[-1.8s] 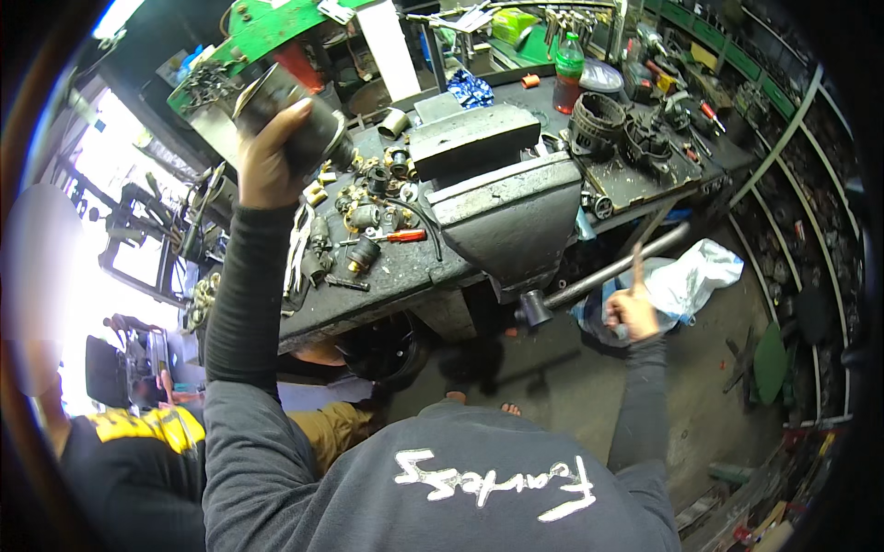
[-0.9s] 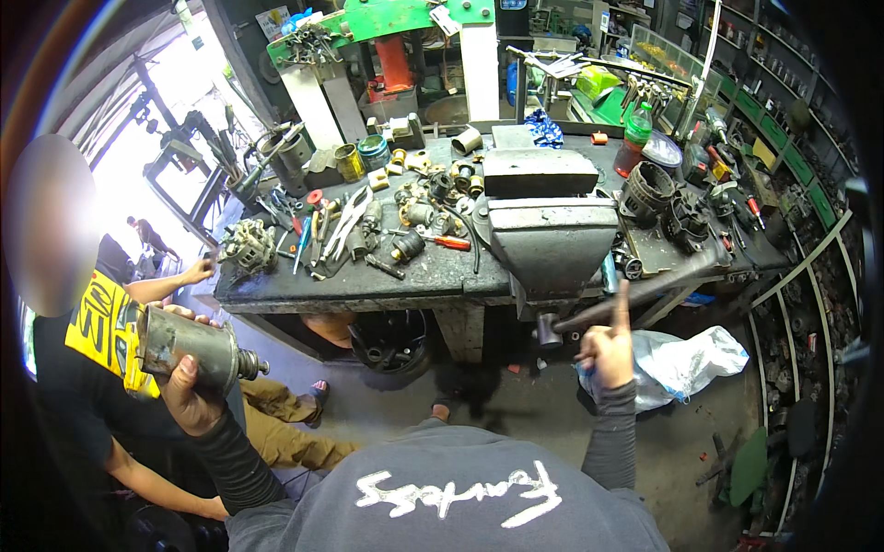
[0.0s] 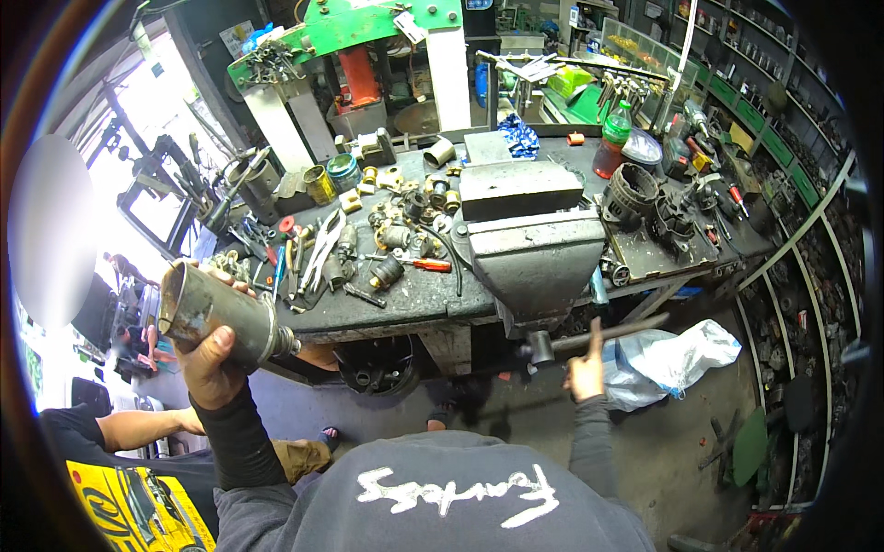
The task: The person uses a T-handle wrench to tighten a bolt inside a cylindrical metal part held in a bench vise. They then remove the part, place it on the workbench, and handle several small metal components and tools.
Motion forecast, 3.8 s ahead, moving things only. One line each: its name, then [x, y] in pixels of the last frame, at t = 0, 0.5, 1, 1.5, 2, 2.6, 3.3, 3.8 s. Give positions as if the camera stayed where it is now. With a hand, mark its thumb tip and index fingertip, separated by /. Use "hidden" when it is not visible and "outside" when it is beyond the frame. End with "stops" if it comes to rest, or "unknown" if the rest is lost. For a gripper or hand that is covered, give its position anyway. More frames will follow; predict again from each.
cylindrical metal motor housing: [221, 316] [193, 304] [215, 320] [377, 170] [492, 149] stops
steel vise handle bar: [597, 335] [459, 364] [525, 341] [439, 350] [484, 362] [471, 370] [468, 320] [552, 347]
left hand: [226, 335]/[198, 259] [187, 308]/[168, 253] [215, 334]/[190, 268] [405, 182]/[377, 122] [518, 167]/[504, 117] [522, 166]/[502, 120] [516, 161]/[499, 121] [519, 166]/[509, 138]
right hand: [570, 364]/[597, 323] [480, 405]/[479, 365] [510, 378]/[521, 324] [454, 363]/[445, 343] [472, 368]/[471, 362] [471, 388]/[460, 366] [507, 376]/[487, 309] [556, 371]/[556, 339]

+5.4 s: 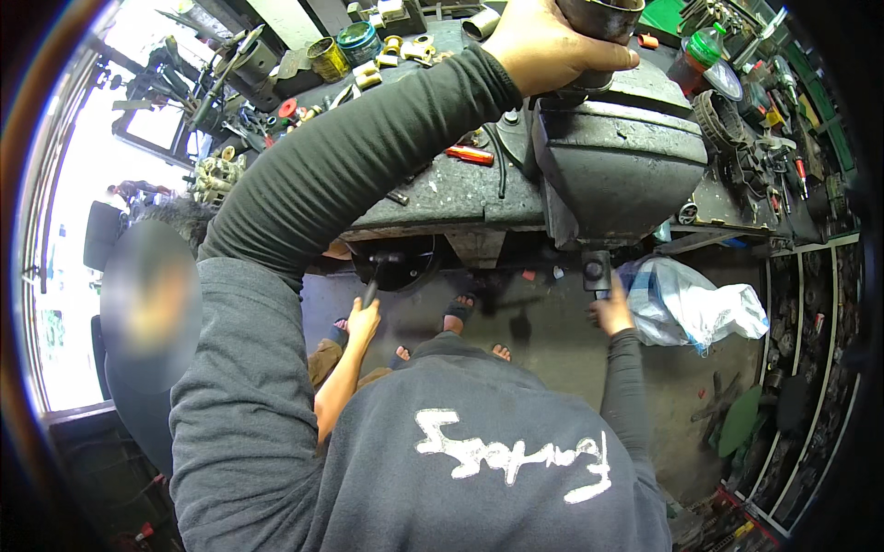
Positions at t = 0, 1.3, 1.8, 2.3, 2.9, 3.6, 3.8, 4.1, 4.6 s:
cylindrical metal motor housing: [594, 30] [573, 23] [595, 24] [570, 20] [577, 22] [581, 25] [584, 25] [581, 28] [598, 29]
steel vise handle bar: [595, 272] [566, 259] [561, 258] [555, 251] [473, 260] [635, 276] [635, 276] [577, 261] [560, 272]
left hand: [627, 55]/[602, 2] [614, 51]/outside [630, 60]/outside [603, 48]/outside [614, 52]/outside [621, 54]/outside [619, 59]/outside [612, 58]/outside [630, 68]/outside
right hand: [594, 302]/[612, 268] [530, 273]/[547, 265] [532, 275]/[545, 266] [529, 273]/[544, 263] [459, 313]/[440, 252] [662, 296]/[746, 287] [684, 283]/[729, 264] [546, 289]/[557, 268] [524, 273]/[539, 266]

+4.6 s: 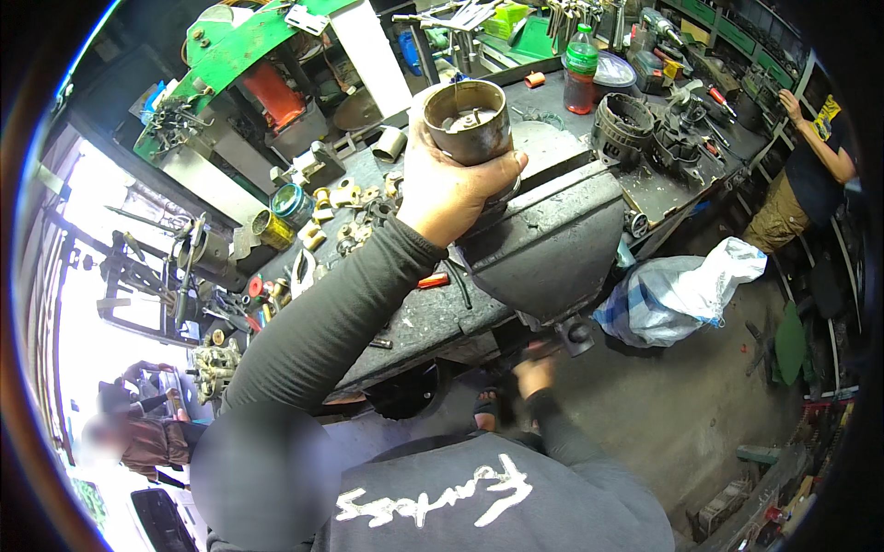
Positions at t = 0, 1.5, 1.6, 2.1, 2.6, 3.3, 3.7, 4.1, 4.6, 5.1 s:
cylindrical metal motor housing: [471, 138] [414, 176] [419, 175] [444, 161] [480, 145] [487, 137] stops
steel vise handle bar: [555, 344] [525, 366] [525, 366] [525, 366] hidden hidden hidden hidden hidden hidden
three-way socket wrench: hidden [567, 216] [567, 216] [584, 195] [530, 7] [424, 35] [411, 34] [477, 13] [491, 6] [426, 35]
left hand: [515, 159]/[463, 94] [445, 192]/[386, 137] [454, 188]/[386, 131] [494, 188]/[423, 124] [536, 167]/[460, 106] [538, 156]/[463, 99] stops
right hand: [524, 360]/[535, 347] [589, 333]/[579, 331] [597, 271]/[584, 264] [583, 198]/[575, 191] [532, 10]/outside [454, 57]/[444, 30] [459, 56]/[440, 25] [486, 23]/[482, 14] [486, 19]/outside [467, 54]/[445, 18]

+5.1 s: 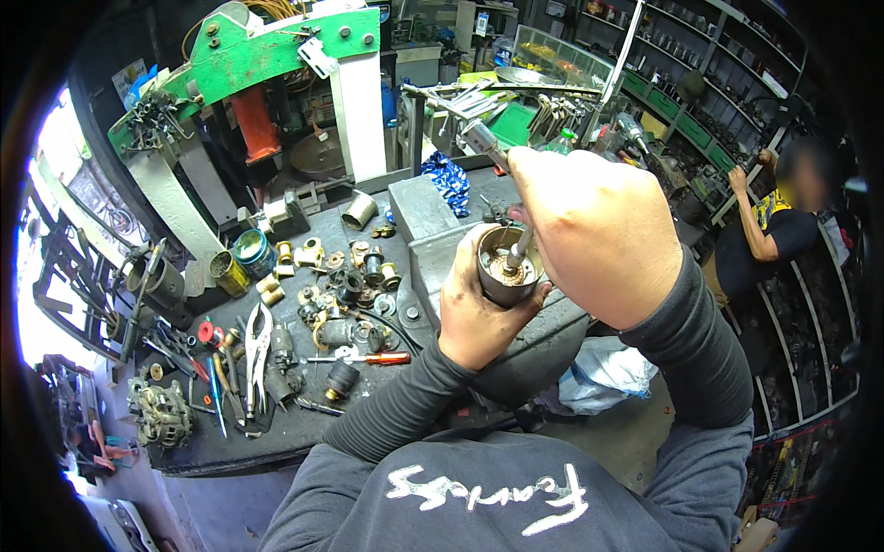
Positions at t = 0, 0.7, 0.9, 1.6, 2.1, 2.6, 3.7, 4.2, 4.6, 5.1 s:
cylindrical metal motor housing: [510, 265] [502, 263] [502, 265] [504, 270] [511, 274] [512, 272] [512, 270] [509, 269] [500, 280] [507, 275]
three-way socket wrench: [511, 186] [502, 139] [473, 135] [480, 140] [498, 157] [529, 245] [515, 194] [499, 211] [460, 239] [549, 210]
left hand: [545, 285]/[501, 228] [541, 282]/[495, 220] [539, 281]/[493, 220] [551, 289]/[498, 220] [554, 300]/[505, 229] [546, 298]/[502, 232] [543, 289]/[496, 226] [547, 295]/[493, 225] [542, 301]/[500, 232] [539, 301]/[501, 224]
right hand: [534, 212]/[528, 173] [521, 213]/[529, 142] [498, 208]/[510, 131] [509, 208]/[515, 159] [530, 210]/[531, 192] [532, 243]/[513, 229] [533, 217]/[520, 176] [530, 234]/[500, 207] [519, 239]/[500, 213] [543, 271]/[545, 266]

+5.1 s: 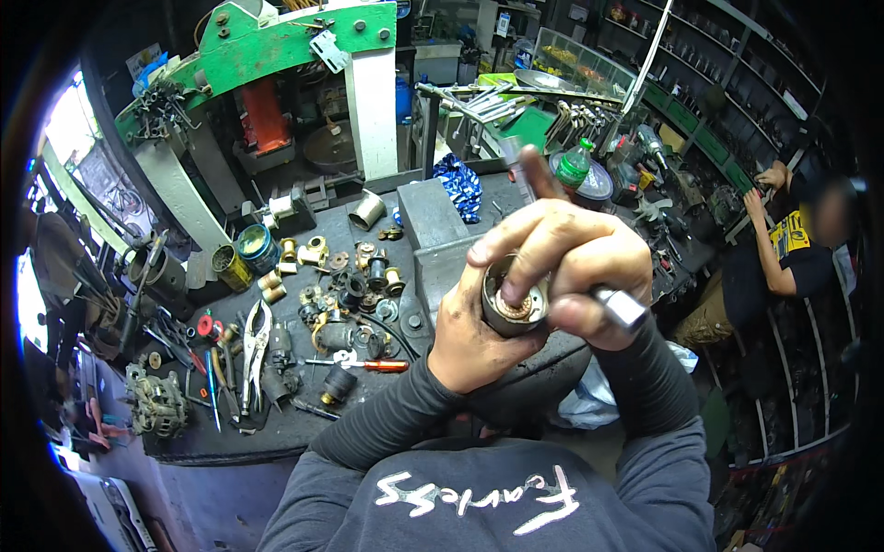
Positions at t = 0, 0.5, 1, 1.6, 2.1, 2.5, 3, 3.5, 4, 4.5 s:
cylindrical metal motor housing: [515, 301] [518, 295] [514, 296] [522, 294] [520, 294] [520, 295] [518, 292] [521, 293] [499, 310] [497, 310]
three-way socket wrench: [566, 248] [530, 222] [553, 250] [549, 233] [549, 246] [580, 260] [530, 212] [520, 199] [459, 150] [474, 143]
right hand: [553, 317]/[556, 306] [582, 155]/[524, 117] [573, 237]/[488, 195] [522, 193]/[536, 139] [486, 233]/[504, 155] [522, 275]/[507, 218] [521, 222]/[536, 165] [528, 210]/[531, 151] [510, 216]/[515, 167] [515, 215]/[524, 180]

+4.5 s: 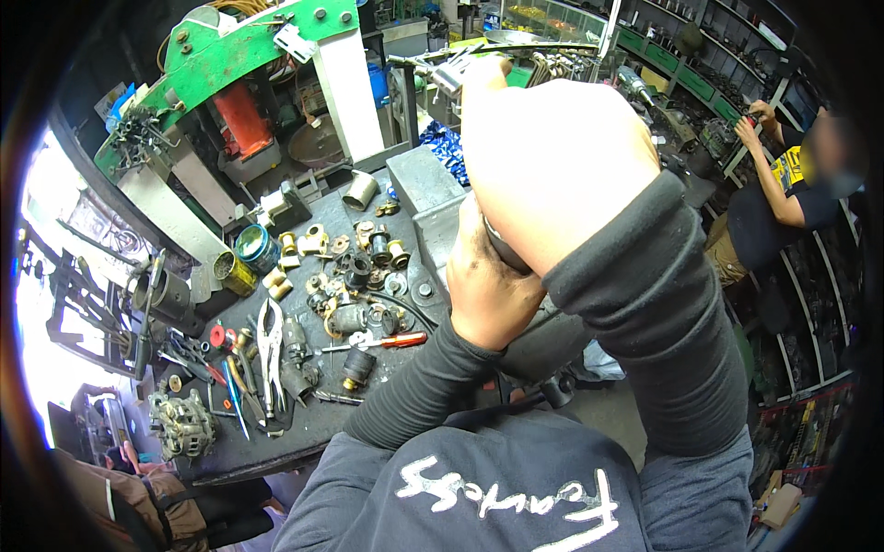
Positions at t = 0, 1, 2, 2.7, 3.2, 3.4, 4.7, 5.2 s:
three-way socket wrench: [450, 77] [470, 197] [562, 179] [556, 164] [553, 172] [551, 183] [598, 160] hidden
left hand: [562, 262]/[506, 197] [551, 279]/[513, 223] [561, 269]/[495, 192] [595, 173]/[558, 82] [583, 158]/[573, 92] [566, 180]/[554, 84] [636, 111]/[575, 90] [641, 116]/[587, 115]
right hand: [506, 143]/[508, 104] [511, 196]/[501, 172] [586, 258]/[540, 206] [545, 192]/[523, 143] [560, 155]/[541, 145] [543, 174]/[546, 159] [784, 200]/[715, 222] [751, 159]/[703, 215]

